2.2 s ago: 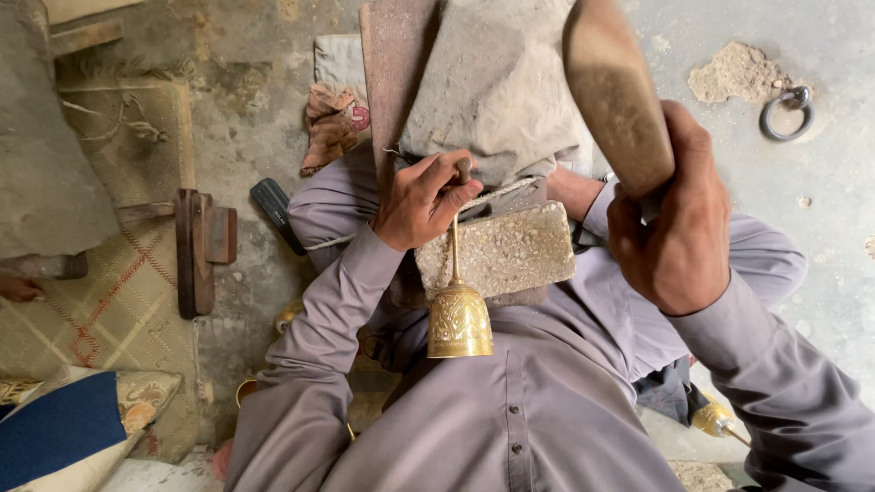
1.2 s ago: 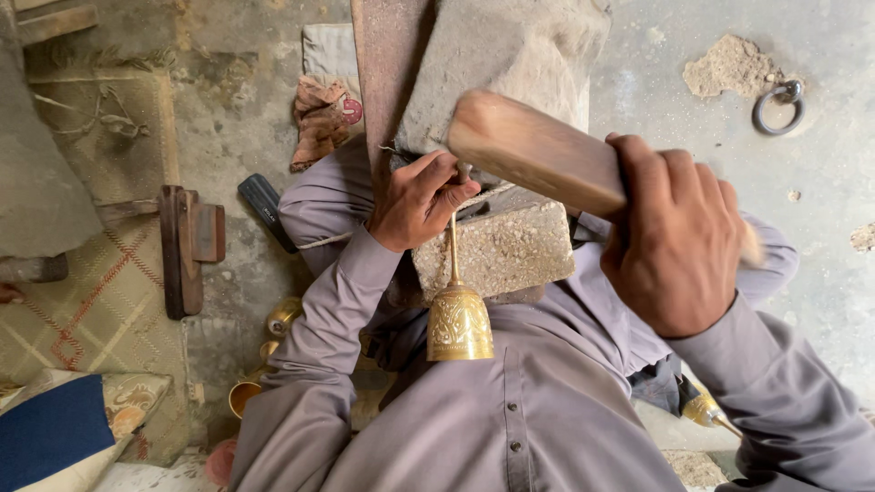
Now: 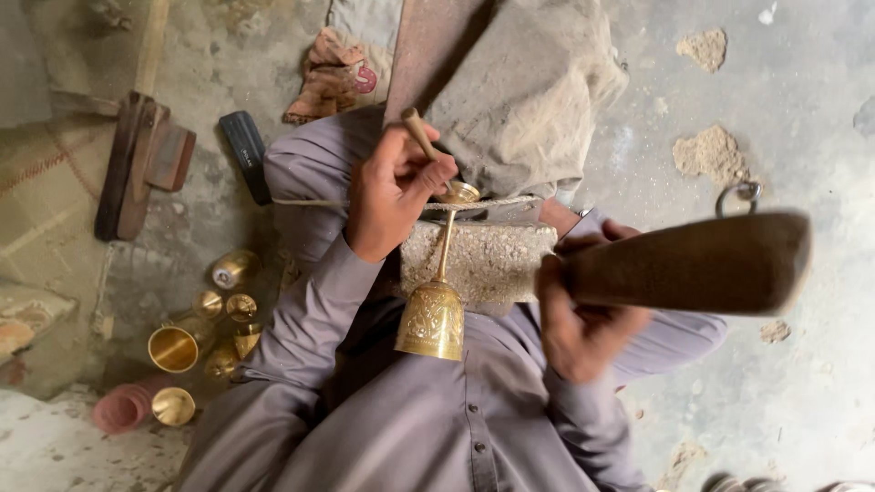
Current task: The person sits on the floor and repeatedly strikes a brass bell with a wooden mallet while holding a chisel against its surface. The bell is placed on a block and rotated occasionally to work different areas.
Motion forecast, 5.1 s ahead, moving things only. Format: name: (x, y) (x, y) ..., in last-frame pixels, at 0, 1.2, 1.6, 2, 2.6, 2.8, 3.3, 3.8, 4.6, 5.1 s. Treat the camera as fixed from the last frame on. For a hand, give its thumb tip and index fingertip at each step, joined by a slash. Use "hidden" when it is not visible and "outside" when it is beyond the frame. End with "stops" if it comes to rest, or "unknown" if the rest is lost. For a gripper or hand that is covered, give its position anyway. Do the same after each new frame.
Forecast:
wooden mallet stick: (656, 267) (539, 100) (551, 96) (534, 110) (559, 103) (566, 102) (550, 136) (596, 119) (581, 114) (588, 82)
small metal chisel: (427, 142) (455, 161) (457, 158) (458, 158) (464, 157) (463, 155) (465, 161) (438, 153) (435, 154) (445, 153)
left hand: (448, 167)/(434, 144) (466, 179)/(449, 154) (466, 178)/(449, 150) (465, 178)/(452, 145) (472, 179)/(458, 144) (471, 178)/(456, 144) (472, 182)/(459, 152) (456, 172)/(443, 145) (449, 173)/(435, 153) (456, 175)/(440, 151)
right hand: (551, 263)/(600, 231) (570, 141)/(572, 103) (566, 149)/(579, 119) (572, 144)/(571, 120) (585, 140)/(594, 121) (568, 145)/(585, 118) (595, 152)/(604, 144) (594, 195)/(609, 124) (639, 124)/(612, 83) (615, 131)/(601, 58)

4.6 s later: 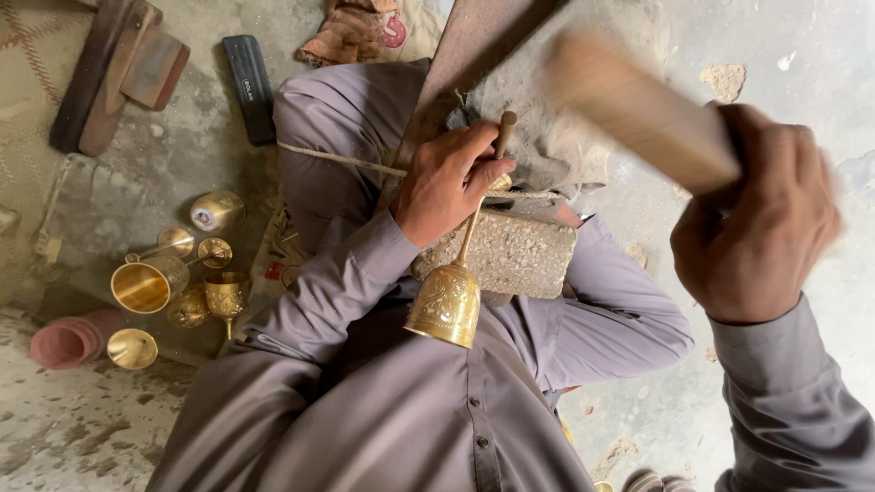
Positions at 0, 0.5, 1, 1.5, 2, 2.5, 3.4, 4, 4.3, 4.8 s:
wooden mallet stick: (677, 141) (714, 115) (703, 104) (705, 116) (666, 187) (662, 210) (607, 277) (616, 285) (648, 266) (708, 218)
small metal chisel: (503, 138) (510, 139) (509, 138) (512, 140) (516, 143) (520, 153) (435, 318) (492, 341) (520, 177) (578, 158)
engraved goblet-shaped brass bell: (448, 294) (448, 294) (448, 294) (448, 294) (448, 294) (448, 294) (464, 292) (501, 295) (488, 299) (488, 299)
left hand: (515, 162)/(501, 136) (515, 165)/(505, 135) (511, 167)/(504, 130) (512, 169)/(505, 140) (514, 171)/(512, 139) (514, 181)/(517, 143) (432, 322)/(430, 297) (480, 355)/(481, 329) (534, 208)/(522, 180) (566, 184)/(584, 139)
right hand: (731, 167)/(726, 121) (716, 170)/(748, 97) (715, 162)/(721, 112) (691, 167)/(709, 120) (705, 203)/(703, 172) (696, 225)/(701, 197) (579, 281)/(580, 271) (586, 283)/(585, 272) (606, 281)/(621, 269) (666, 243)/(718, 219)

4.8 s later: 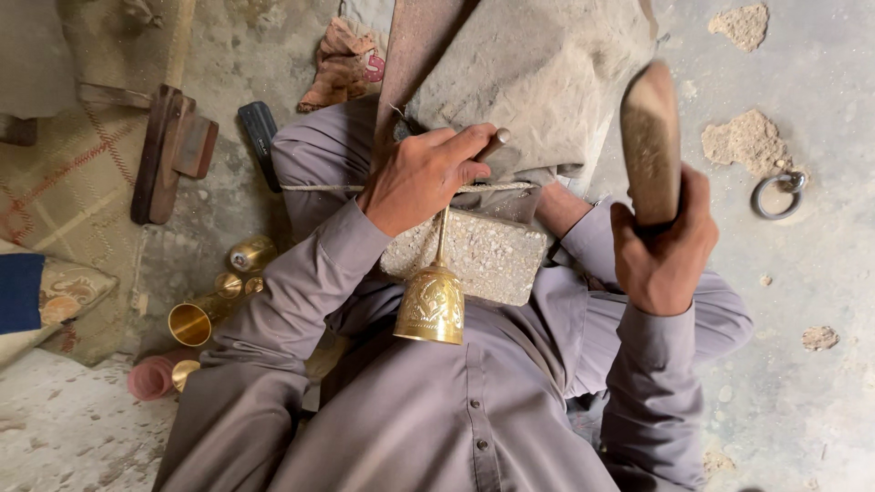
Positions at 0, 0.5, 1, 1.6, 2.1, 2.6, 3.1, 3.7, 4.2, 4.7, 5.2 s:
wooden mallet stick: (654, 171) (625, 172) (624, 163) (634, 156) (625, 163) (632, 130) (619, 124) (608, 149) (599, 175) (613, 152) (520, 99)
small metal chisel: (492, 145) (490, 143) (489, 143) (491, 147) (468, 131) (476, 137) (476, 140) (479, 144) (482, 152) (429, 140) (420, 153)
left hand: (490, 172)/(490, 126) (486, 167)/(491, 127) (485, 170)/(487, 132) (487, 172)/(492, 134) (483, 158)/(473, 127) (482, 162)/(476, 125) (478, 167)/(473, 127) (477, 169)/(479, 130) (480, 173)/(490, 133) (441, 165)/(431, 146) (429, 167)/(421, 148)
right hand: (619, 206)/(663, 170) (649, 192)/(652, 153) (643, 187)/(646, 160) (643, 203)/(651, 177) (645, 195)/(650, 162) (675, 132)/(659, 98) (655, 138)/(637, 108) (648, 162)/(627, 137) (637, 198)/(626, 168) (602, 208)/(627, 161) (558, 165)/(531, 79)

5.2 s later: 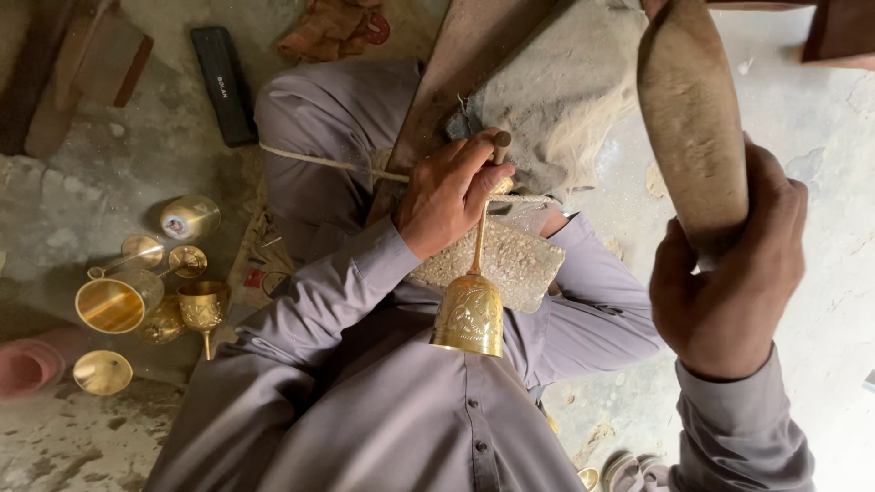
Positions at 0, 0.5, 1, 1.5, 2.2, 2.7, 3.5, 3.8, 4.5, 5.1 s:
wooden mallet stick: (700, 150) (653, 186) (654, 177) (653, 172) (643, 164) (641, 174) (601, 148) (610, 152) (489, 351) (608, 308)
small metal chisel: (499, 150) (495, 154) (496, 157) (497, 159) (495, 147) (464, 136) (473, 160) (476, 162) (499, 263) (521, 363)
engraved goblet-shaped brass bell: (470, 303) (470, 303) (470, 303) (470, 303) (470, 303) (470, 303) (470, 303) (470, 303) (486, 296) (494, 291)
left hand: (509, 169)/(498, 144) (503, 166)/(497, 144) (504, 165)/(495, 154) (508, 165)/(504, 138) (505, 166)/(501, 141) (484, 157)/(473, 152) (485, 172)/(477, 162) (489, 175)/(478, 170) (443, 359)/(451, 318) (499, 346)/(511, 338)
right hand: (702, 218)/(751, 144) (703, 194)/(699, 144) (706, 200)/(703, 153) (720, 180)/(709, 151) (707, 192)/(710, 152) (724, 217)/(716, 162) (669, 166)/(686, 158) (673, 162)/(663, 141) (506, 373)/(533, 334) (559, 337)/(568, 317)

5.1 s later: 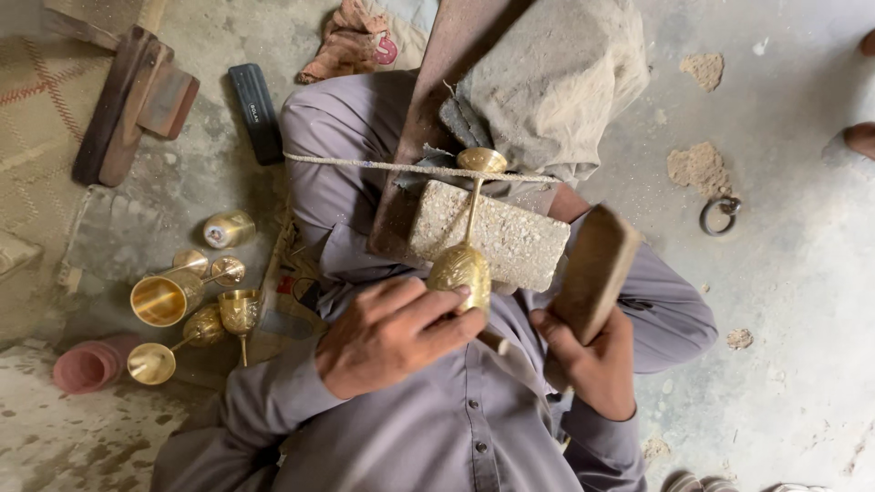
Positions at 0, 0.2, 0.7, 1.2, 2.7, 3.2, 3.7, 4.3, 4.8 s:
wooden mallet stick: (588, 287) (631, 270) (675, 209) (686, 180) (699, 137) (697, 134) (653, 173) (662, 154) (656, 120)
small metal chisel: (485, 338) (443, 280) (524, 132) (522, 143) (534, 133) (531, 137) (532, 138) (508, 127) (509, 127)
left hand: (465, 324)/(473, 313) (454, 298)/(457, 276) (527, 158)/(530, 116) (526, 158)/(537, 123) (536, 156)/(538, 119) (528, 160)/(533, 125) (529, 161)/(533, 127) (518, 152)/(504, 119) (515, 154)/(507, 120)
right hand: (538, 319)/(551, 302) (581, 293)/(600, 275) (620, 249)/(645, 225) (699, 166)/(705, 153) (702, 177)/(718, 137) (687, 178)/(690, 150) (677, 191)/(681, 165) (698, 198)/(700, 156) (709, 121)/(690, 100)

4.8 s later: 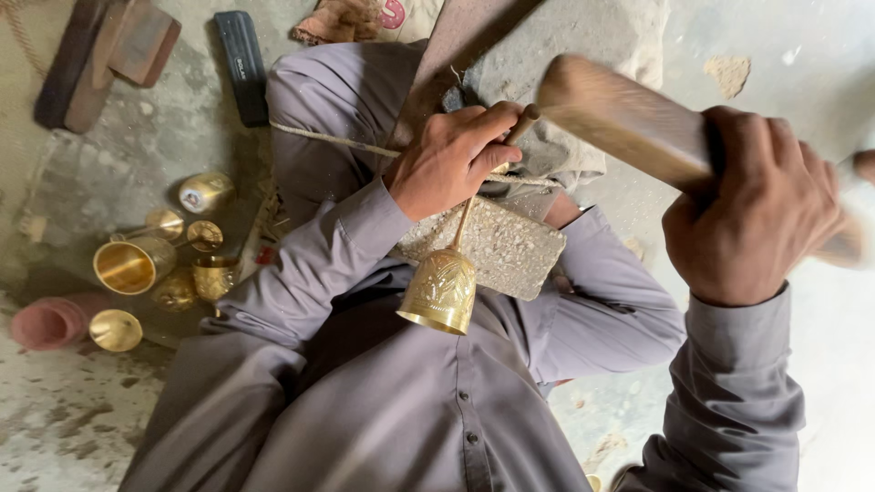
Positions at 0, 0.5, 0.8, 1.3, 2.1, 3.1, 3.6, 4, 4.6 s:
wooden mallet stick: (677, 148) (669, 151) (726, 115) (681, 142) (669, 200) (645, 171) (654, 142) (641, 157) (691, 124)
small metal chisel: (520, 127) (522, 128) (530, 131) (532, 136) (540, 150) (507, 144) (509, 139) (500, 148) (513, 138)
left hand: (522, 157)/(519, 118) (521, 157)/(516, 125) (520, 162)/(524, 125) (523, 167)/(535, 125) (527, 177)/(541, 143) (514, 160)/(507, 140) (510, 160)/(511, 132) (512, 161)/(511, 143) (515, 161)/(511, 141)
right hand: (731, 158)/(717, 135) (696, 172)/(691, 143) (691, 186)/(704, 133) (678, 204)/(693, 160) (688, 244)/(686, 216) (714, 174)/(706, 127) (708, 198)/(720, 144) (720, 188)/(719, 138) (713, 191)/(723, 137)

